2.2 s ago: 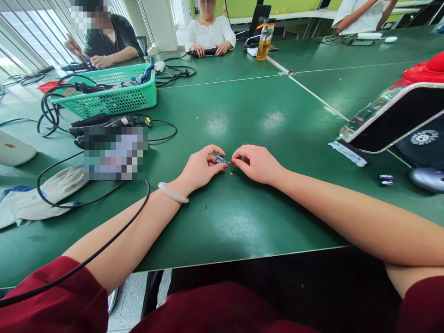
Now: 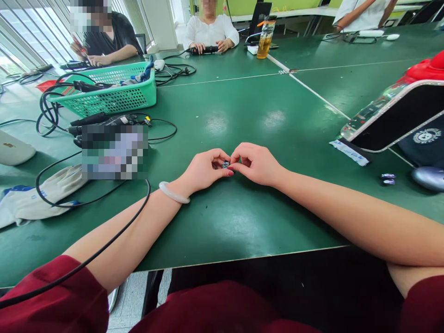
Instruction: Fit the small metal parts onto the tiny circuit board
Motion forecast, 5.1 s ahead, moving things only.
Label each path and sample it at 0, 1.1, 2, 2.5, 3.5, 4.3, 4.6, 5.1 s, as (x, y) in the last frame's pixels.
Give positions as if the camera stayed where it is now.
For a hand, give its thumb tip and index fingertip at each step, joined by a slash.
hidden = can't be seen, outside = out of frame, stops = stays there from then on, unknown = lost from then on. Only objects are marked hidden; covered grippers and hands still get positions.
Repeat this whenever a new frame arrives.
tiny circuit board: (226, 165) (226, 164) (220, 152) (226, 162) (226, 159) (227, 158) (226, 157) (227, 160)
left hand: (233, 174)/(230, 164) (231, 172)/(226, 165) (229, 155)/(224, 152) (232, 170)/(227, 161) (235, 164)/(225, 160) (236, 164)/(227, 159) (235, 160)/(229, 156) (234, 167)/(228, 159)
right hand: (231, 165)/(234, 166) (234, 164)/(232, 167) (236, 168)/(237, 168) (237, 160)/(237, 164) (235, 159)/(226, 156) (235, 156)/(229, 157) (235, 155)/(232, 157) (235, 163)/(235, 166)

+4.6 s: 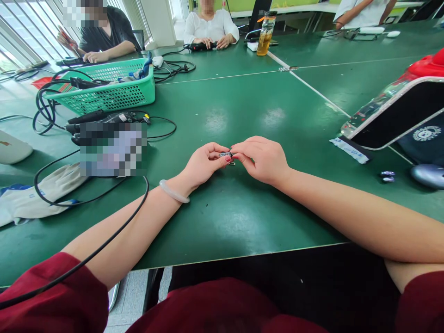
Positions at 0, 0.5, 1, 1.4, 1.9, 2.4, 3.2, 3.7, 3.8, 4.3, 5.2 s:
right hand: (235, 153)/(232, 155) (234, 161)/(235, 164) (235, 162)/(236, 166) (234, 164)/(235, 165) (238, 155)/(237, 160) (233, 156)/(230, 159) (235, 154)/(233, 156) (231, 158)/(228, 155) (231, 158)/(228, 155) (230, 160)/(230, 158) (230, 162)/(230, 159)

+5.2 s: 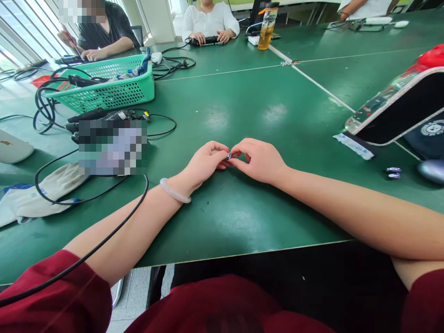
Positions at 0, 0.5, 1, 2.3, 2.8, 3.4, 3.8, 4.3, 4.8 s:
left hand: (229, 153)/(228, 152) (233, 158)/(232, 152) (160, 143)/(165, 136) (156, 144)/(158, 141) (155, 143)/(155, 139) (159, 140)/(159, 134) (176, 143)/(176, 138) (183, 146)/(186, 141) (181, 142)/(183, 141)
right hand: (231, 159)/(231, 156) (230, 162)/(230, 158) (233, 156)/(232, 152) (237, 152)/(233, 151) stops

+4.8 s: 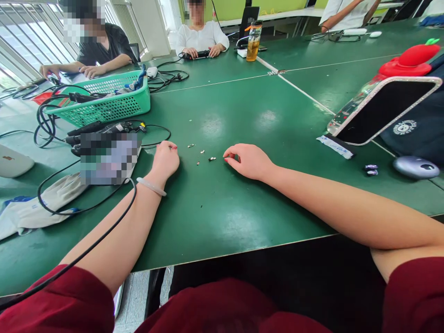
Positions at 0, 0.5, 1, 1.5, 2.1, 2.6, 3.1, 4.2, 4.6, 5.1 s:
tiny circuit board: (212, 159) (212, 159) (223, 159) (213, 159) (212, 155) (210, 158) (212, 154) (219, 163) stops
left hand: (176, 150)/(178, 149) (200, 153)/(204, 153) (218, 164)/(220, 166) (218, 154)/(216, 157) (210, 153)/(217, 152) (210, 152)/(217, 154) (212, 158)/(216, 151) (226, 169)/(223, 155) (222, 168)/(225, 150) (221, 170)/(228, 149)
right hand: (227, 159)/(225, 160) (227, 160)/(225, 161) (228, 158)/(228, 161) (223, 171)/(218, 167) (227, 160)/(224, 163) (224, 164)/(220, 163) (224, 160)/(221, 163) (218, 160)/(224, 162) stops

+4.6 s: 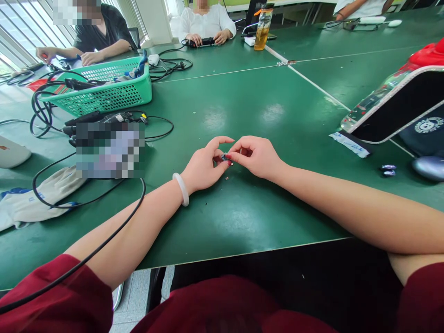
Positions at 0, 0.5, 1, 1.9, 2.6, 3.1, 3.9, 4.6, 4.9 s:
tiny circuit board: (225, 157) (224, 160) (215, 151) (223, 159) (214, 153) (217, 156) (225, 162) (222, 157) (217, 155)
left hand: (229, 163)/(233, 144) (228, 165)/(236, 144) (218, 155)/(224, 153) (232, 167)/(231, 158) (217, 158)/(219, 149) (219, 161)/(222, 154) (231, 167)/(232, 161) (226, 163)/(228, 155) (220, 159)/(222, 150)
right hand: (226, 154)/(231, 159) (225, 156)/(228, 160) (232, 164)/(234, 165) (229, 157)/(228, 160) (225, 169)/(223, 170) (227, 173)/(229, 177) (231, 155)/(229, 160) (228, 159)/(227, 161) (226, 167)/(225, 169)

